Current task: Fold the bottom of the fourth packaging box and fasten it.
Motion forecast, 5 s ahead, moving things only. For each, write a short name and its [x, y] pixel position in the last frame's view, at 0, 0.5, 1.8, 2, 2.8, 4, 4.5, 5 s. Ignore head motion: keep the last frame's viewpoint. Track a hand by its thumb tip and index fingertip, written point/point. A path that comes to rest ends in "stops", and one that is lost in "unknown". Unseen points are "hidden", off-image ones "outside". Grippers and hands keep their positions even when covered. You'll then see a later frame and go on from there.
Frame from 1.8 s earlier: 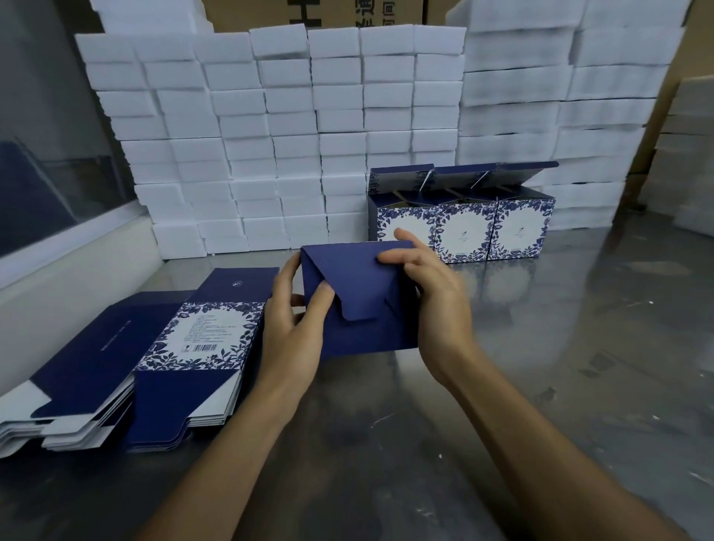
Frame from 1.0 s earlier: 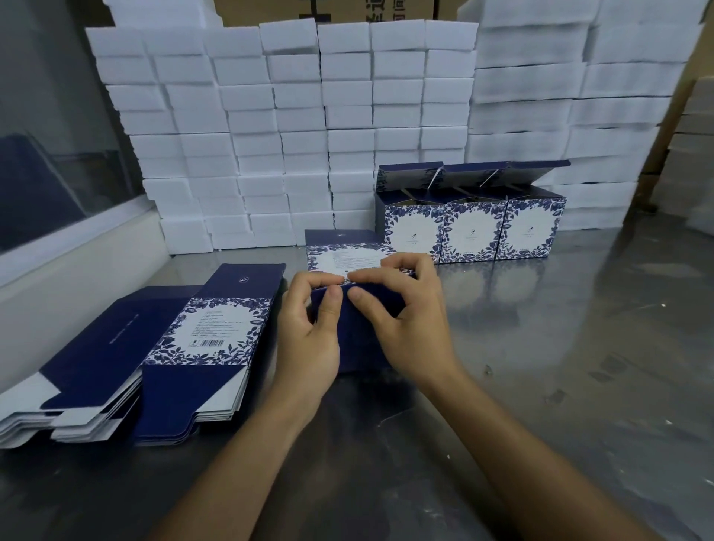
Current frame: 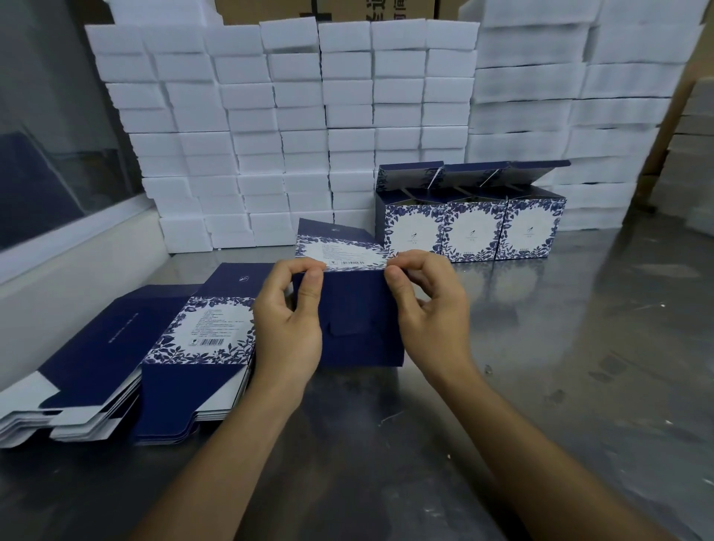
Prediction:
navy floral packaging box: [350, 297] [350, 282] [348, 253] [351, 241] [353, 261] [335, 275] [340, 281] [353, 289]
left hand: [313, 266]/[324, 267] [339, 300]/[291, 237] [345, 291]/[314, 244] [352, 301]/[340, 249] [353, 289]/[300, 263] [342, 329]/[276, 242] [352, 336]/[289, 244] [361, 344]/[300, 244]
right hand: [391, 267]/[391, 265] [371, 291]/[394, 230] [355, 281]/[389, 256] [351, 282]/[395, 260] [407, 282]/[394, 275] [372, 294]/[386, 319] [393, 287]/[404, 319] [413, 289]/[421, 315]

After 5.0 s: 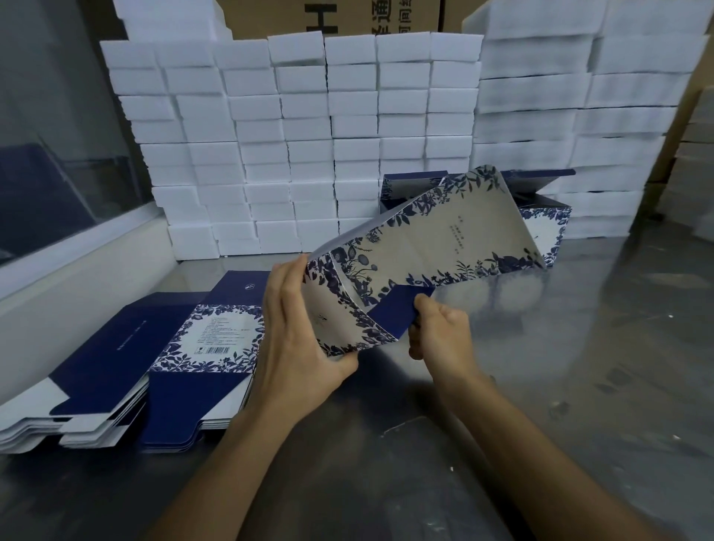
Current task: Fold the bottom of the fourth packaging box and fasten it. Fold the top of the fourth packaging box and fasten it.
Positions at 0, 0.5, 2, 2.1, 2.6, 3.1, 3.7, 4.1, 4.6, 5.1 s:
navy floral packaging box: [357, 299] [365, 302] [346, 308] [347, 307] [368, 304] [370, 292] [366, 303] [366, 308] [369, 309] [366, 319]
left hand: [365, 354]/[304, 255] [365, 359]/[312, 259] [322, 263]/[322, 267] [333, 286]/[304, 269] [343, 294]/[347, 309] [324, 293]/[310, 340] [298, 294]/[291, 328] [291, 296]/[302, 329] [274, 280]/[300, 313] [308, 287]/[322, 272]
right hand: [417, 299]/[425, 326] [439, 301]/[441, 327] [399, 272]/[380, 252] [397, 271]/[380, 252] [395, 273]/[398, 270] [395, 276]/[411, 255] [394, 282]/[398, 257] [397, 281]/[397, 262] [419, 262]/[410, 274] [424, 259]/[417, 285]

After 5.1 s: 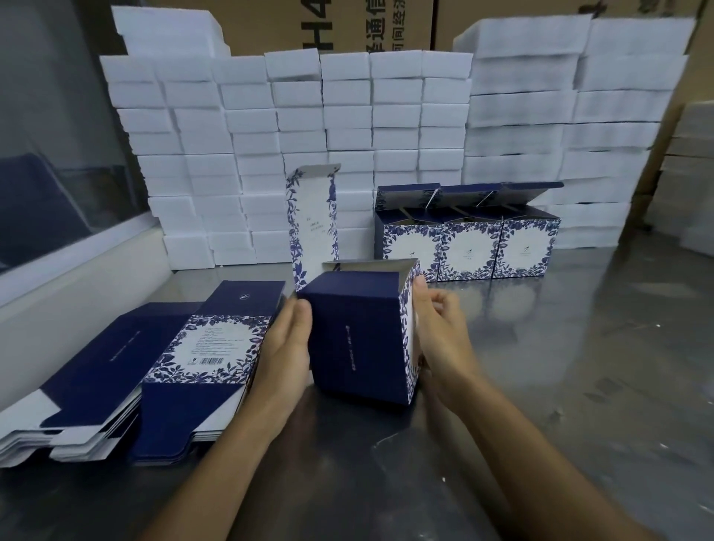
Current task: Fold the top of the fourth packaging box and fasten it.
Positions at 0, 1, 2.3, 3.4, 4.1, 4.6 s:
navy floral packaging box: [359, 329] [347, 335] [332, 275] [343, 283] [341, 307] [346, 308]
left hand: [302, 298]/[316, 283] [288, 281]/[330, 284] [341, 310]/[310, 281] [331, 322]/[305, 279] [296, 299]/[305, 295] [310, 280]/[315, 284]
right hand: [415, 271]/[410, 296] [400, 274]/[370, 299] [344, 318]/[362, 280] [391, 280]/[385, 283] [386, 284]/[395, 259] [376, 298]/[385, 300]

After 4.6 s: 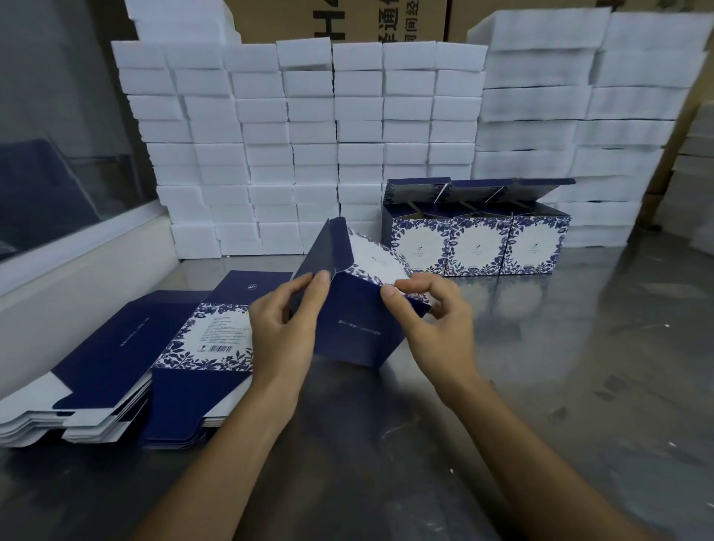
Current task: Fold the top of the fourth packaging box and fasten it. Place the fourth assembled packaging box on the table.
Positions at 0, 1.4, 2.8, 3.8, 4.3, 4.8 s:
navy floral packaging box: [357, 299] [349, 334] [348, 336] [353, 253] [354, 242] [369, 241]
left hand: [322, 269]/[326, 274] [356, 281]/[346, 267] [333, 273]/[338, 260] [327, 239]/[330, 223] [325, 229]/[332, 209] [349, 246]/[337, 200]
right hand: [386, 289]/[396, 292] [370, 282]/[364, 270] [391, 277]/[394, 256] [421, 292]/[416, 303] [408, 278]/[404, 292] [409, 277]/[405, 290]

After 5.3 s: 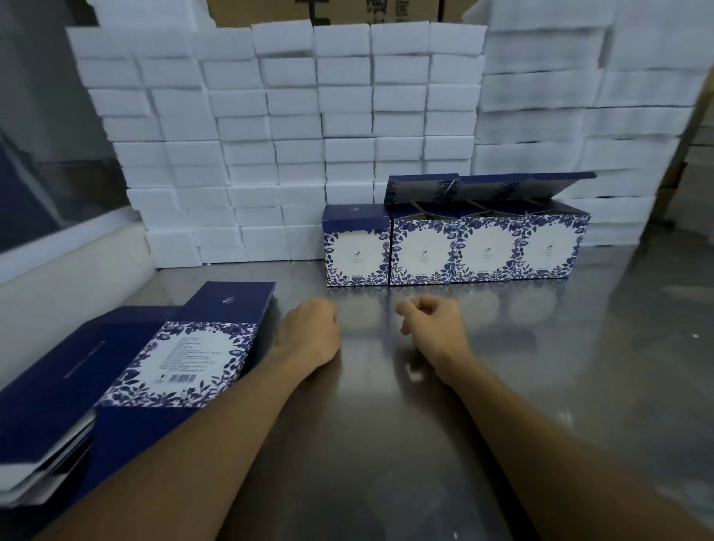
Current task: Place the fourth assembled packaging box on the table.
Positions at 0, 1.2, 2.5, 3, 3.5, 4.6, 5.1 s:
navy floral packaging box: [134, 364] [138, 363] [364, 354] [372, 353] [372, 343] [342, 327] [323, 316]
left hand: [331, 319]/[330, 327] [225, 366]/[235, 331] [264, 382]/[289, 324] [320, 428]/[326, 349] [346, 410]/[339, 341] [289, 308]/[313, 310] [289, 322]/[334, 302]
right hand: [402, 307]/[403, 326] [402, 338]/[406, 364] [462, 325]/[446, 332] [460, 343]/[447, 319] [437, 339]/[437, 302] [393, 306]/[390, 273] [323, 401]/[340, 312]

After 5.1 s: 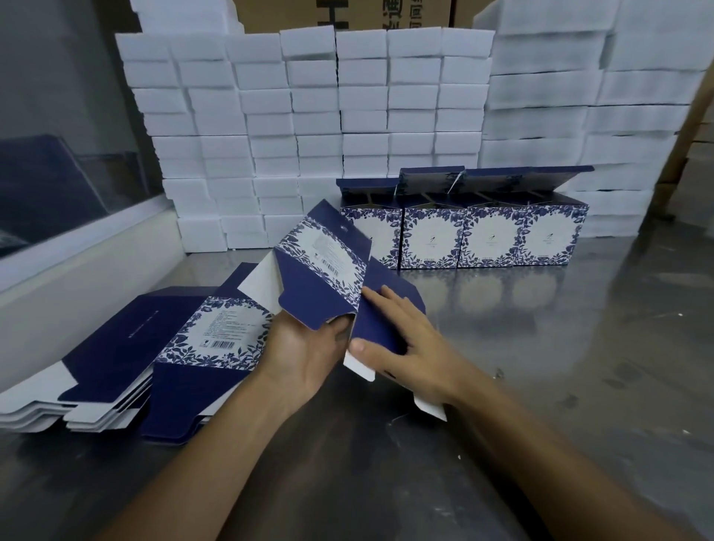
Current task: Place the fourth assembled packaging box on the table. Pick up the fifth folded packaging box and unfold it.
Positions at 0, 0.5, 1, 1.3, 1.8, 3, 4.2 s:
navy floral packaging box: [346, 288] [350, 280] [348, 286] [365, 288] [371, 283] [374, 267] [370, 272]
left hand: [321, 287]/[359, 273] [293, 273]/[308, 284] [287, 269]/[306, 280] [307, 274]/[330, 290] [321, 280]/[327, 322] [333, 293]/[354, 309] [333, 293]/[344, 311]
right hand: [352, 348]/[362, 283] [436, 274]/[448, 261] [420, 350]/[381, 302] [400, 305]/[403, 292] [411, 297]/[445, 300] [375, 311]/[376, 347] [430, 288]/[426, 326]

